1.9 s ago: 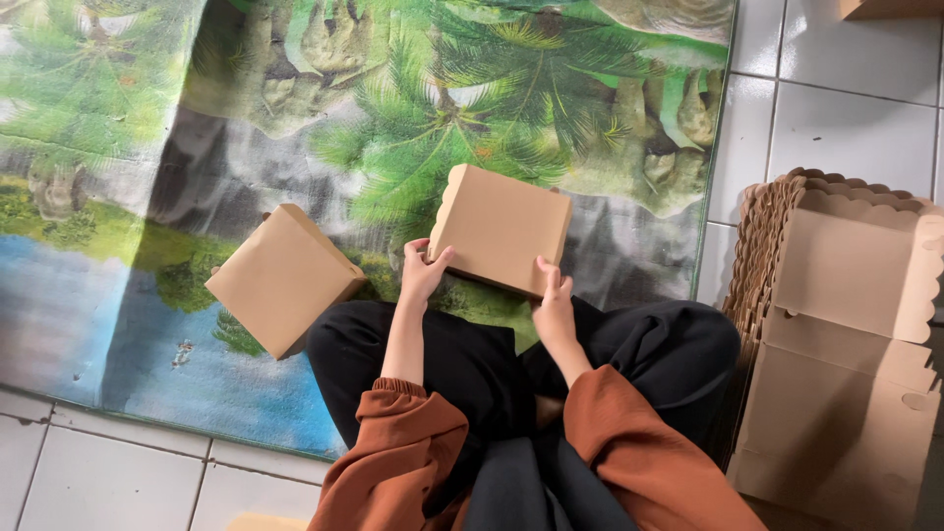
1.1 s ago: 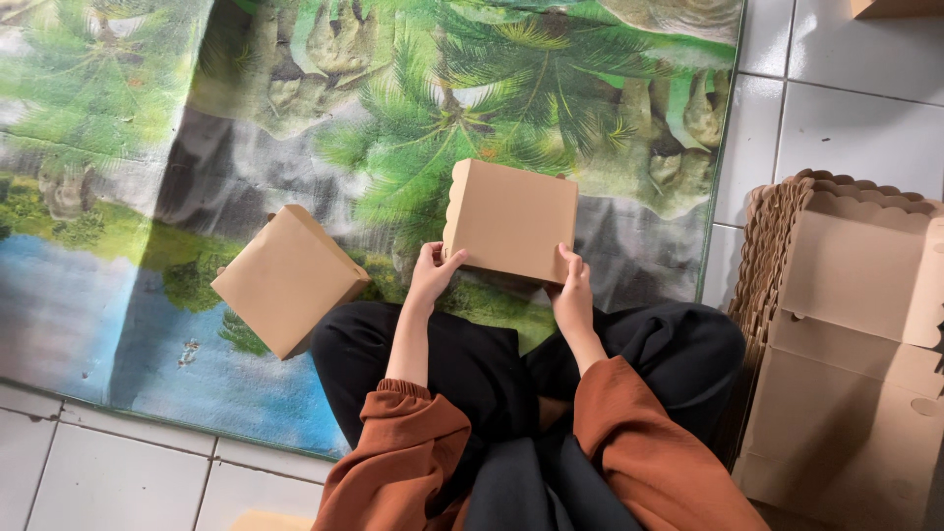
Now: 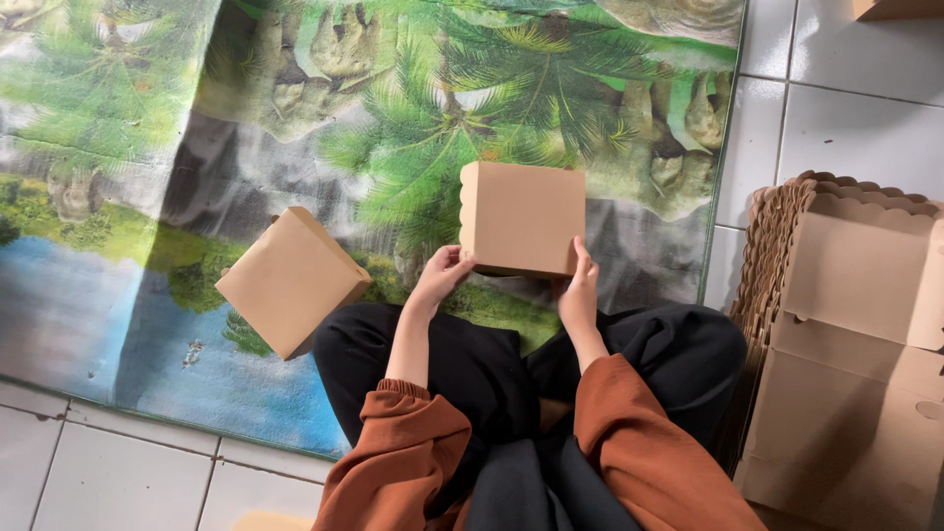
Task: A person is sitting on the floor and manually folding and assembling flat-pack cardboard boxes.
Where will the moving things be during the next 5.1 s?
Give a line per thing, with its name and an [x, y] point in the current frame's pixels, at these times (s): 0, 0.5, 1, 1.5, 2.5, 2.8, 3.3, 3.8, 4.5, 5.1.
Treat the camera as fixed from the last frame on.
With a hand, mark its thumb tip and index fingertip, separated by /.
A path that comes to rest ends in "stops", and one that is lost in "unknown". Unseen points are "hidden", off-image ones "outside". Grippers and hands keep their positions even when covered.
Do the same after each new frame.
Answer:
left hand: [476, 256]/[464, 249] [488, 276]/[472, 271] [484, 276]/[468, 270] [497, 286]/[482, 282] [498, 283]/[481, 280] [496, 286]/[478, 281] [494, 285]/[482, 277] [489, 274]/[474, 274] [476, 258]/[456, 259] [478, 260]/[454, 261]
right hand: [556, 285]/[579, 242] [546, 289]/[583, 239] [543, 281]/[581, 238] [527, 293]/[540, 249] [511, 289]/[530, 246] [512, 291]/[529, 250] [518, 299]/[527, 249] [584, 249]/[593, 250] [587, 246]/[581, 254] [569, 248]/[572, 250]

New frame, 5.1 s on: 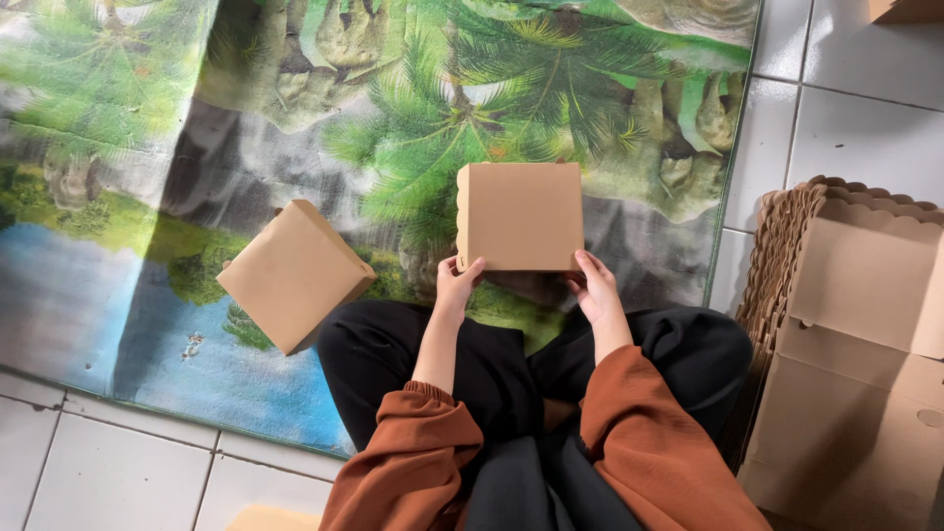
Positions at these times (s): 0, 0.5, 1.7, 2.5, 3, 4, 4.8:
left hand: [484, 259]/[459, 258] [481, 261]/[454, 252] [462, 273]/[471, 225] [462, 273]/[473, 225] [468, 282]/[465, 236] [474, 279]/[477, 267] [488, 252]/[470, 255]
right hand: [576, 249]/[578, 250] [573, 252]/[598, 235] [578, 273]/[567, 230] [578, 269]/[569, 227] [582, 275]/[584, 255] [556, 275]/[574, 261] [594, 242]/[597, 247]

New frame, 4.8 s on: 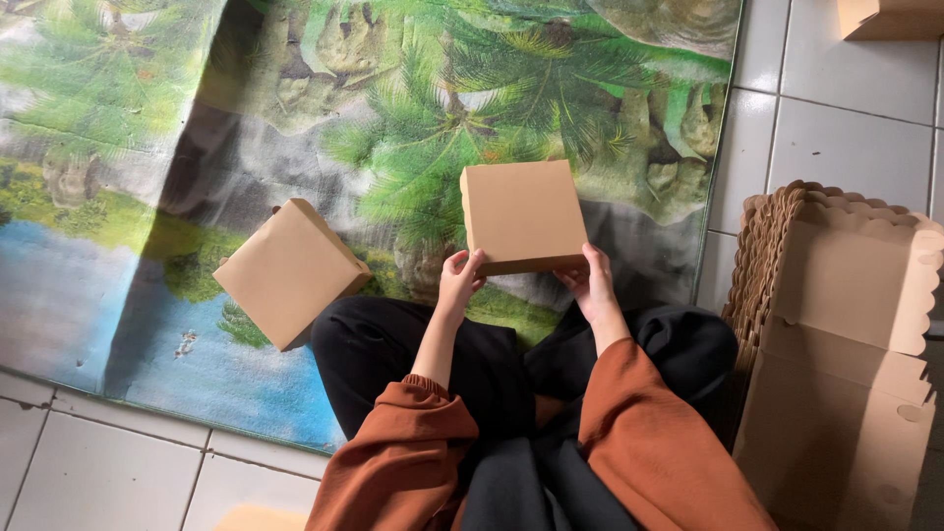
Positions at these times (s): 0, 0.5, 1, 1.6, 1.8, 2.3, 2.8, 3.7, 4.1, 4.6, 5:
folded brown cardboard box: [524, 217] [525, 217] [519, 220] [512, 208] [503, 215] [303, 213] [269, 260] [280, 262] stops
left hand: [482, 249]/[464, 254] [486, 249]/[477, 256] [483, 251]/[477, 260] [481, 269]/[445, 231] [472, 262]/[447, 236] [261, 280]/[242, 272] [249, 333]/[231, 330] [271, 340]/[262, 338] [252, 358]/[232, 371] [457, 287]/[468, 280] [828, 439]/[837, 444]
right hand: [585, 240]/[588, 246] [583, 238]/[577, 247] [591, 242]/[583, 236] [570, 249]/[578, 233] [576, 238]/[573, 237] [375, 239]/[380, 227] [333, 272]/[347, 261] [333, 277]/[346, 259] [449, 268]/[451, 257] [762, 340]/[752, 335] [770, 425]/[781, 412]

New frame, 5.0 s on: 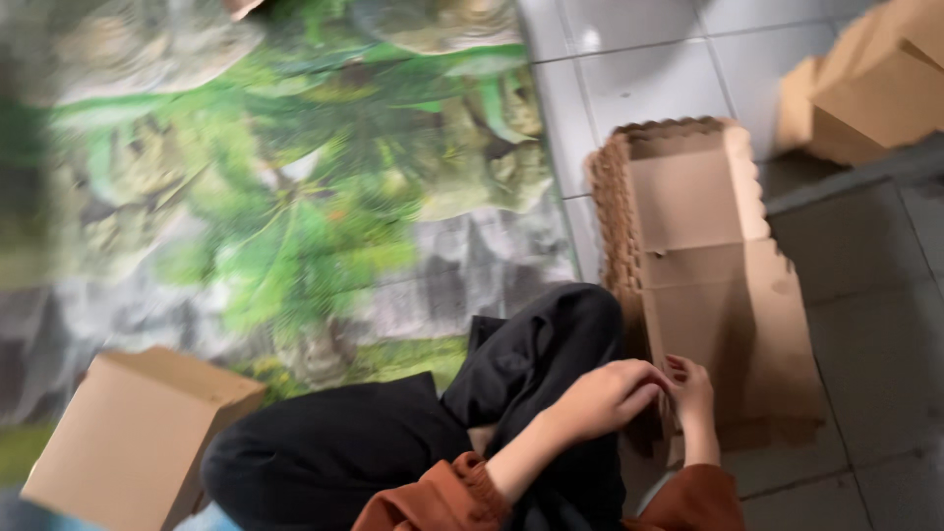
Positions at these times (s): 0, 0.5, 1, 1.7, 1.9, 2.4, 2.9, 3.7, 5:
flat scalloped cardboard box blank: [708, 280] [677, 286] [670, 303] [666, 306] [683, 304] [477, 217] [344, 238] [334, 237] [341, 240]
left hand: [656, 389]/[668, 389] [630, 369]/[631, 356] [661, 354]/[620, 339] [628, 386]/[619, 335] [632, 371]/[628, 312] [391, 256]/[369, 221] [303, 314]/[286, 293] [397, 320]/[400, 308] [411, 327]/[411, 302]
right hand: [662, 374]/[668, 358] [659, 365]/[661, 357] [670, 371]/[674, 348] [739, 439]/[732, 440] [762, 424]/[754, 426] [570, 257]/[593, 253] [433, 303]/[452, 294] [425, 327]/[420, 310] [439, 332]/[423, 315]

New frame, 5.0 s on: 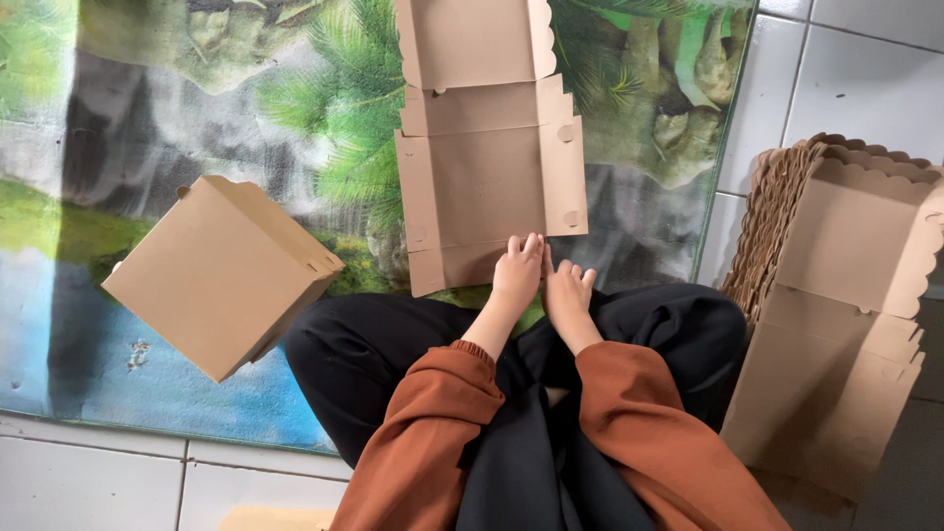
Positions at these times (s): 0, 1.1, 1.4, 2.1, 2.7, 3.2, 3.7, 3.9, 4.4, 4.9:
flat scalloped cardboard box blank: [485, 140] [485, 134] [488, 138] [488, 133] [500, 134] stops
left hand: [529, 265]/[538, 238] [510, 256]/[529, 221] [407, 273]/[397, 255] [483, 282]/[459, 270] [494, 299]/[487, 264] [478, 315]/[476, 285] [478, 310]/[475, 284] [481, 311]/[477, 286] [482, 308]/[480, 285] [467, 315]/[474, 293]
right hand: [556, 281]/[544, 255] [551, 305]/[553, 272] [529, 305]/[507, 304] [518, 300]/[487, 252] [528, 292]/[510, 244] [492, 295]/[467, 273] [489, 297]/[466, 273] [488, 298]/[467, 274] [481, 288]/[461, 263] [476, 287]/[457, 260]

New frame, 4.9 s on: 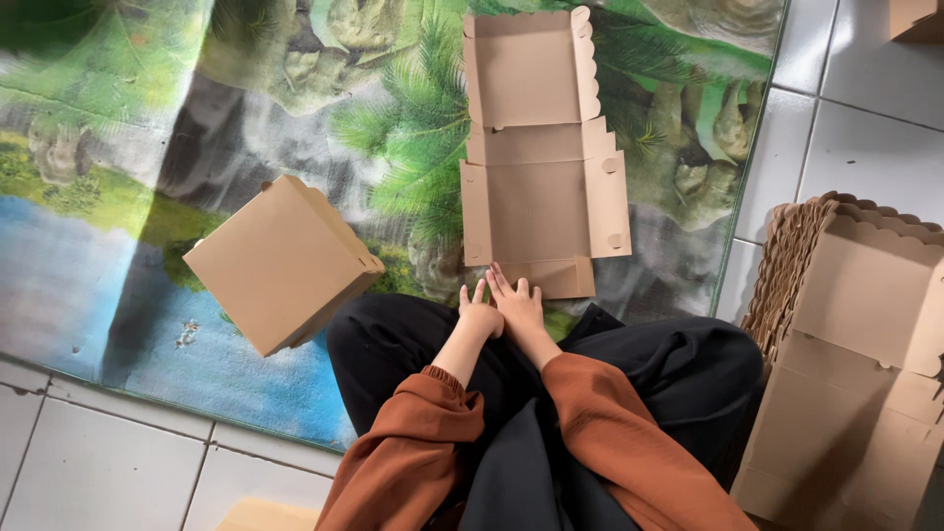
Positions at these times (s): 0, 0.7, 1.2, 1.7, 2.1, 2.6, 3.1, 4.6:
flat scalloped cardboard box blank: [535, 162] [535, 161] [537, 161] [539, 161] [539, 161] [541, 168] [534, 186] [534, 191]
left hand: [489, 328]/[497, 310] [487, 335]/[497, 303] [495, 327]/[499, 295] [563, 326]/[566, 317] [518, 300]/[513, 261] [510, 278]/[510, 281] [521, 284]/[506, 264] [530, 309]/[536, 278]
right hand: [500, 301]/[486, 274] [508, 322]/[492, 289] [578, 289]/[551, 265] [571, 304]/[558, 260] [575, 299]/[557, 263] [578, 280]/[566, 269] [579, 273]/[589, 241] [565, 316]/[566, 280]

